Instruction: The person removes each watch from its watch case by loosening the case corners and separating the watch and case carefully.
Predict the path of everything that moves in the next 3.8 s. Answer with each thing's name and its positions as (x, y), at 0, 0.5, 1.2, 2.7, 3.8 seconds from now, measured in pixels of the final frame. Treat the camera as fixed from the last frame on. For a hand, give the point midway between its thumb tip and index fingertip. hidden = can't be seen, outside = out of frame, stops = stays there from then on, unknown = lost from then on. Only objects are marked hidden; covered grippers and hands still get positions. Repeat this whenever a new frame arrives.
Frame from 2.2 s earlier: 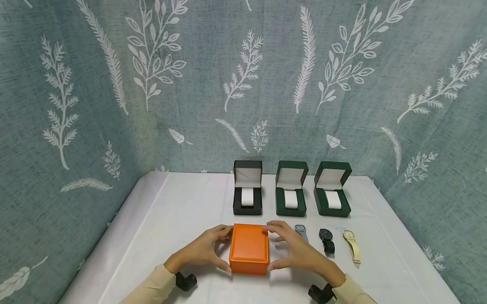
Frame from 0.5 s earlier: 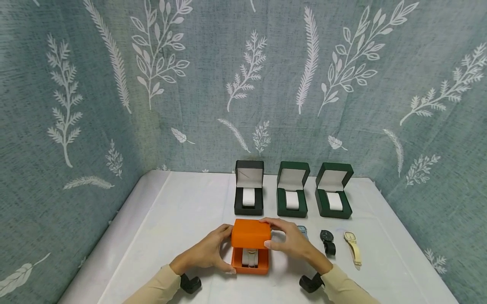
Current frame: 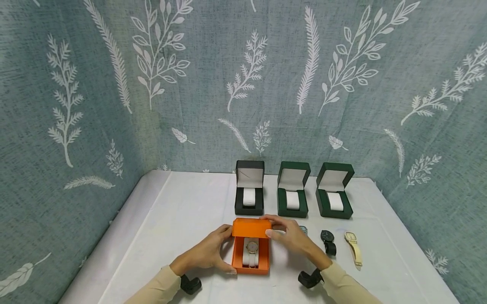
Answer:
right hand: (257, 222) (259, 214) (261, 214) (260, 244) (258, 249)

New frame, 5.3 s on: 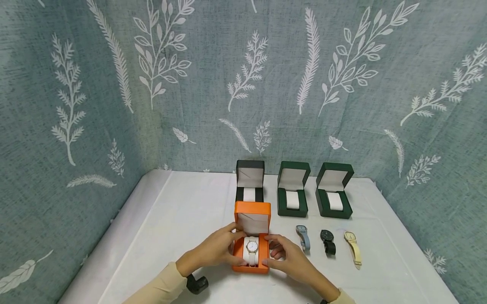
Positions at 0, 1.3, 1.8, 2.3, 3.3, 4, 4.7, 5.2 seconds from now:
right hand: (257, 248) (257, 248) (257, 248) (256, 248) (256, 248) (256, 249) (255, 241) (245, 241)

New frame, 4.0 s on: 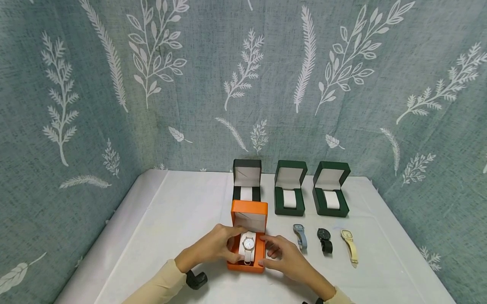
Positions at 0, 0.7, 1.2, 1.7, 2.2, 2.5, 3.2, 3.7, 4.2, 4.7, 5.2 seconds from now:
white-strap wristwatch: (249, 246) (250, 242) (252, 241) (253, 239) (253, 239) (254, 240) (257, 240) (257, 241) (256, 240) (257, 241) (261, 240)
right hand: (253, 248) (251, 241) (242, 240) (243, 239) (241, 240) (241, 240) (246, 241) (246, 241) (246, 240) (246, 241) (251, 240)

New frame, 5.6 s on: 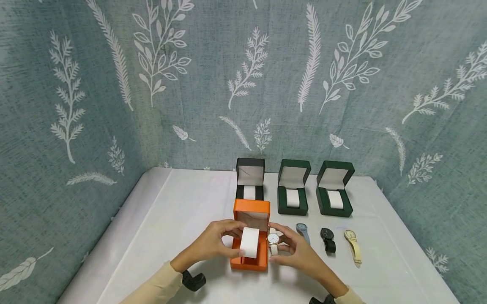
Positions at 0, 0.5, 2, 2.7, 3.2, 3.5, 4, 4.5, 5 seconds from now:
white-strap wristwatch: (273, 241) (279, 240) (279, 236) (281, 235) stops
right hand: (264, 239) (270, 237) (270, 236) (272, 231) (271, 233) (267, 235) (256, 244) stops

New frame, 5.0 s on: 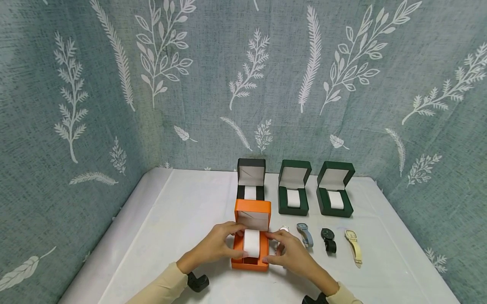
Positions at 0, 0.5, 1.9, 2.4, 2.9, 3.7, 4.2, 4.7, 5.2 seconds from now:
orange watch case: (252, 236) (251, 236) (252, 236) (252, 236) (243, 222) (212, 201) (206, 195) (206, 191) (206, 189)
white watch cushion: (252, 243) (251, 246) (251, 246) (251, 246) (242, 233) (212, 212) (206, 205) (205, 202) (205, 199)
left hand: (243, 241) (243, 242) (230, 240) (231, 243) (222, 231) (193, 211) (189, 205) (189, 201) (189, 199)
right hand: (257, 245) (257, 246) (259, 252) (258, 252) (250, 239) (219, 216) (212, 208) stops

